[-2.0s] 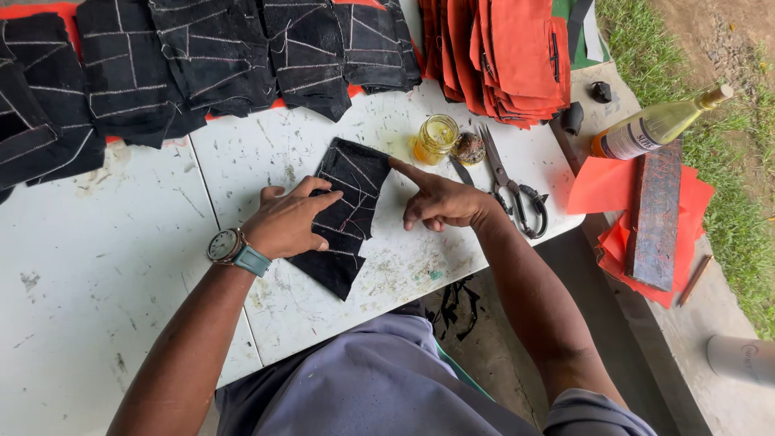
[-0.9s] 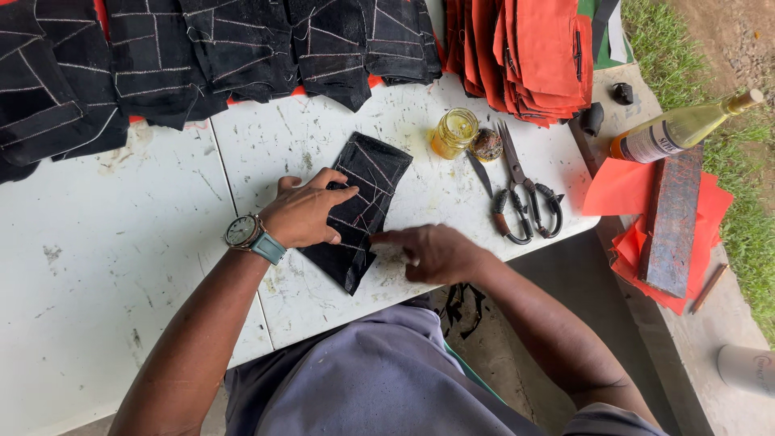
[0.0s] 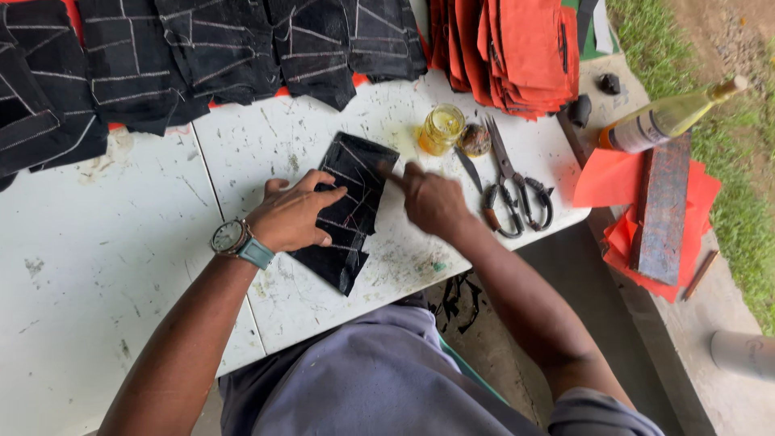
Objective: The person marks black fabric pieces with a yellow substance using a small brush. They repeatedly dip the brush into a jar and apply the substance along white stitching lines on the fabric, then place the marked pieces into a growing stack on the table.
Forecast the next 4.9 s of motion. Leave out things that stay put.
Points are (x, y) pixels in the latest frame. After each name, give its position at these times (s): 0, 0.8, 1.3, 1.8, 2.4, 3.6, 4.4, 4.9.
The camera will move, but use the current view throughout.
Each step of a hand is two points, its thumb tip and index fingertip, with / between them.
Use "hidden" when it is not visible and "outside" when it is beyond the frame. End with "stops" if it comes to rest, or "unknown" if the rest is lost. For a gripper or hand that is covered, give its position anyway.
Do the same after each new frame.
right hand: (408, 187)/(377, 166) (461, 161)/(451, 137) (460, 166)/(443, 137) (425, 225)/(395, 155) (392, 318)/(346, 278) (387, 268)/(357, 239) (390, 196)/(368, 186) (392, 215)/(368, 183)

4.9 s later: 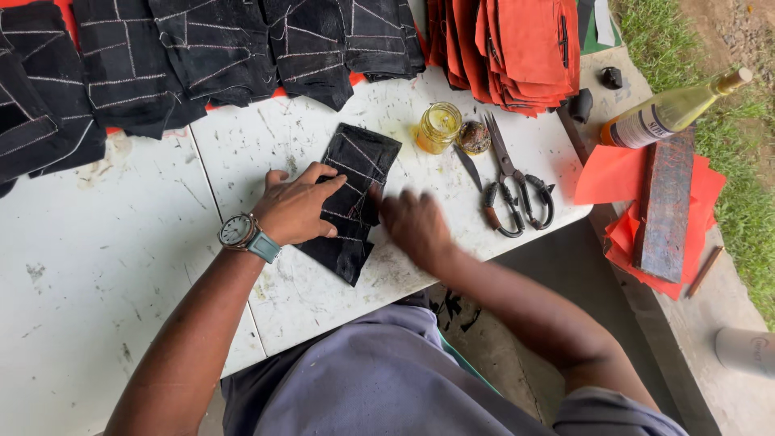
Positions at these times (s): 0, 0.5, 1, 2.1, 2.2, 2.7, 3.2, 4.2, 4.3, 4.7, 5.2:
black patchwork fabric piece with white stitching: (348, 202) (351, 189) (339, 193) (337, 198) (334, 197) (338, 202) (337, 196) (333, 201) (332, 201) (337, 197) (324, 204)
left hand: (331, 235)/(339, 177) (356, 211)/(331, 204) (344, 212)/(320, 182) (344, 221)/(322, 198) (344, 225)/(321, 205) (342, 223)/(320, 201) (342, 223)/(323, 191) (331, 230)/(322, 193) (330, 229)/(322, 191) (328, 218)/(322, 182) (278, 186)/(237, 160)
right hand: (392, 212)/(369, 180) (450, 151)/(444, 128) (472, 156)/(458, 117) (417, 269)/(382, 230) (417, 258)/(395, 209) (402, 263)/(380, 223) (397, 277)/(379, 240) (410, 261)/(400, 225) (402, 268)/(388, 235) (384, 296)/(356, 290) (406, 250)/(399, 193)

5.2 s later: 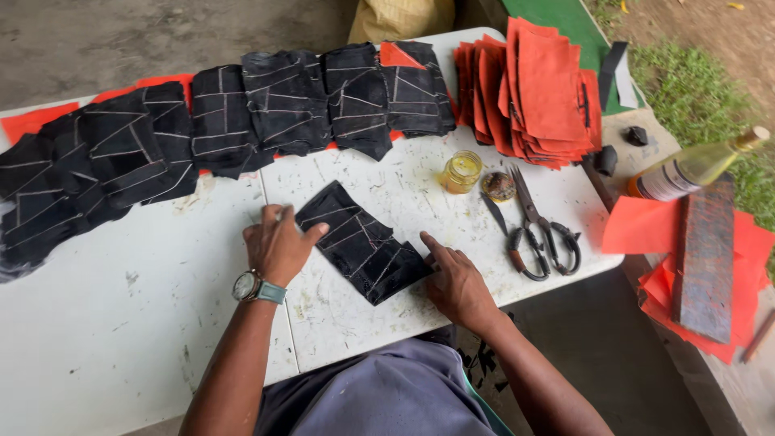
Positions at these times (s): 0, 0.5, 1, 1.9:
black patchwork fabric piece with white stitching: (361, 243) (353, 241) (328, 151) (273, 108)
left hand: (324, 228)/(294, 207) (345, 243)/(319, 219) (310, 158)/(279, 110) (293, 196)/(279, 172)
right hand: (432, 288)/(425, 235) (426, 289)/(418, 243) (440, 283)/(449, 237) (470, 264)/(459, 222)

